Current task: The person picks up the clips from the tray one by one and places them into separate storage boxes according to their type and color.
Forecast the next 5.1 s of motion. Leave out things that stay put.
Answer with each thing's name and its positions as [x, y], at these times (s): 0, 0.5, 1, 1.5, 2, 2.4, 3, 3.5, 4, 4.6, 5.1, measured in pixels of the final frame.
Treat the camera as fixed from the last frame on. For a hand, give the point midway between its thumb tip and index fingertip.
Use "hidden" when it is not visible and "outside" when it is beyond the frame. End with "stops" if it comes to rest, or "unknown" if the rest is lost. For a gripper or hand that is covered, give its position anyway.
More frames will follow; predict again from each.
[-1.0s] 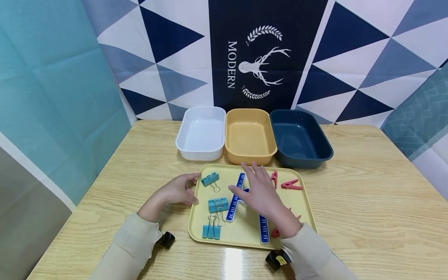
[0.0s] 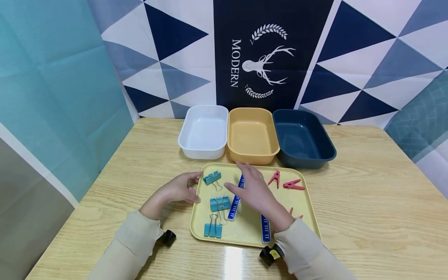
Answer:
teal binder clip: [213, 178] [213, 178] [213, 178] [213, 178] [213, 178] [212, 178] [212, 177] [214, 171] [215, 169] [215, 166] [216, 163]
right hand: [239, 172] [236, 171] [232, 170] [226, 172] [224, 174] [223, 175] [222, 176] [226, 172] [226, 170] [226, 168] [227, 166]

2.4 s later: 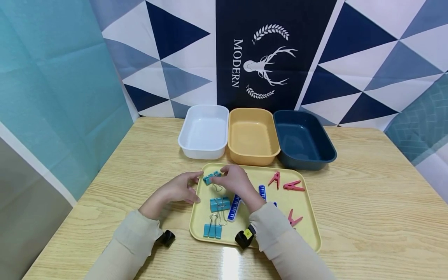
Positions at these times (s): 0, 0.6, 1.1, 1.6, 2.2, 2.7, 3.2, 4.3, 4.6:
teal binder clip: [212, 178] [212, 177] [214, 171] [215, 169] [215, 166] [216, 164] [215, 159] [216, 151] [215, 149]
right hand: [223, 176] [222, 176] [226, 172] [226, 171] [226, 168] [227, 166] [227, 161] [226, 153] [226, 151]

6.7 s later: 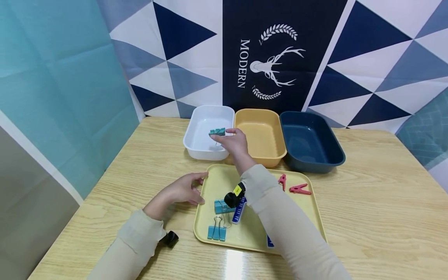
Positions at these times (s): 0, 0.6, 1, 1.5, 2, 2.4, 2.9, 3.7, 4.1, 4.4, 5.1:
teal binder clip: [218, 133] [223, 142] stops
right hand: [227, 134] [231, 133] [232, 135] [229, 139] [230, 144] [230, 146] [231, 150] [231, 153] [232, 156] [233, 158] [234, 162]

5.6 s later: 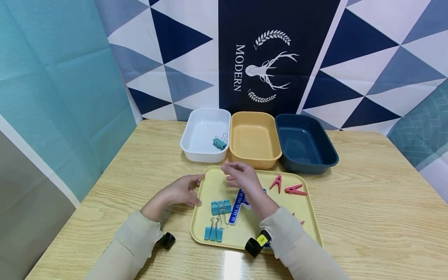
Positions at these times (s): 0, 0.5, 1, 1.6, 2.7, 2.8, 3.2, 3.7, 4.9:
teal binder clip: [221, 207] [221, 207] [221, 207] [221, 207] [220, 208] [219, 207] [218, 207] [213, 204] [219, 193]
right hand: [231, 166] [230, 172] [230, 175] [231, 180] [224, 206] [223, 207] [223, 208] [224, 206] [229, 192]

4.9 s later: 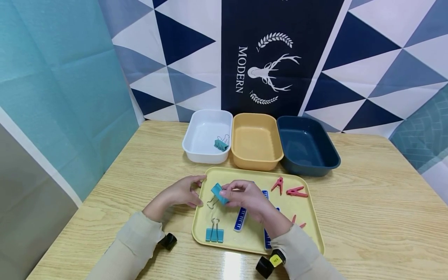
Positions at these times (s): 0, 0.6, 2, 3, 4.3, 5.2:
teal binder clip: [221, 194] [221, 187] [222, 169] [222, 156] [220, 148] [218, 144]
right hand: [230, 193] [232, 188] [230, 168] [229, 154] [223, 145] [221, 138]

